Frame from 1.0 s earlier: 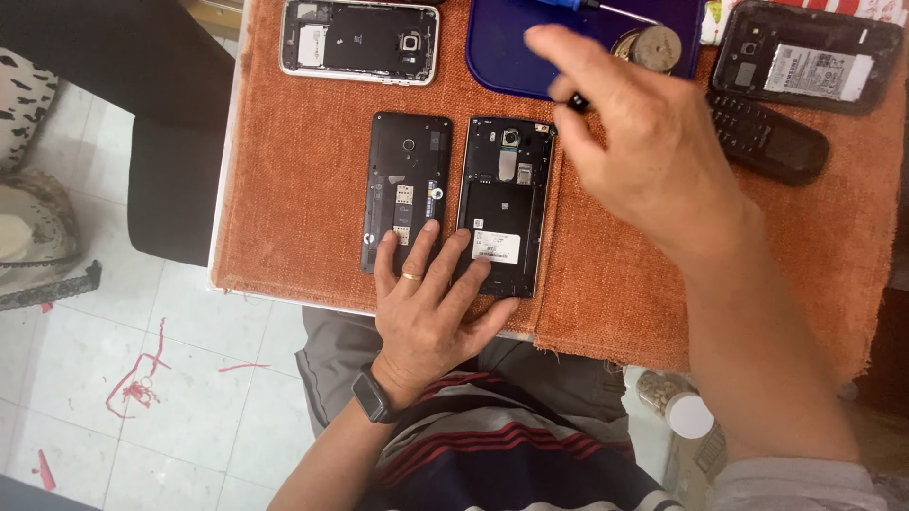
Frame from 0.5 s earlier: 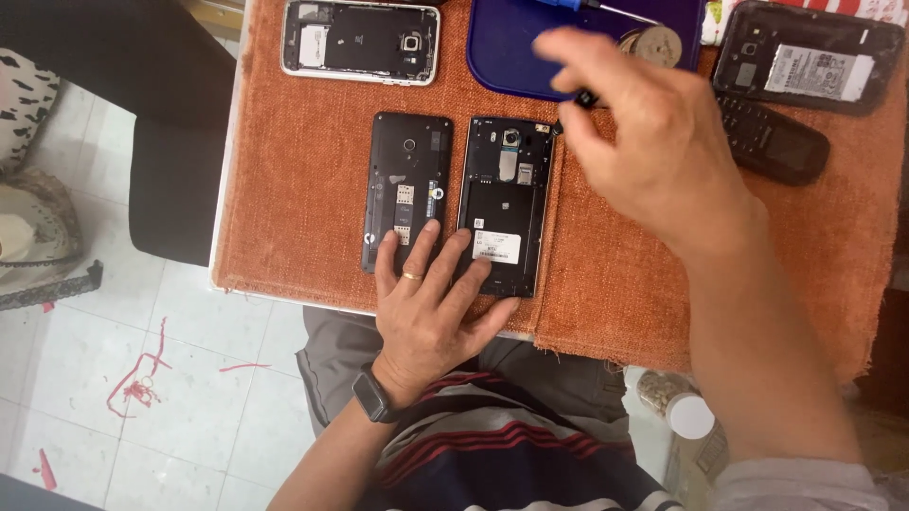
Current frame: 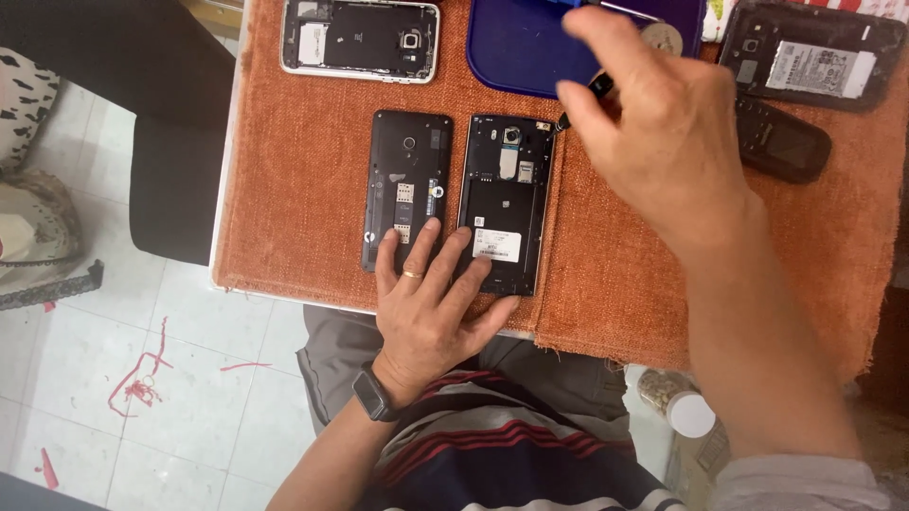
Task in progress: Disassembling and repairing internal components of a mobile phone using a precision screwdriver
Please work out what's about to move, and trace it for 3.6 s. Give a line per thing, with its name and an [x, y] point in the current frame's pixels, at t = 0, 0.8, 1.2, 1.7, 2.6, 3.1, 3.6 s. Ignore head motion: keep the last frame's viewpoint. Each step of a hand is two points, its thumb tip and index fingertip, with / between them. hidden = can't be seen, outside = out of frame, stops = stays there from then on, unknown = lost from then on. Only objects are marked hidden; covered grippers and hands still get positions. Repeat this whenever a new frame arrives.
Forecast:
black precision screwdriver: [599, 87] [582, 96] [601, 84] [590, 93] [598, 88] [586, 94] [594, 90]
right hand: [567, 79]/[564, 22] [571, 83]/[545, 30] [561, 76]/[569, 19] [565, 86]/[560, 14] [568, 74]/[560, 14] [564, 80]/[552, 14] [567, 81]/[561, 11]

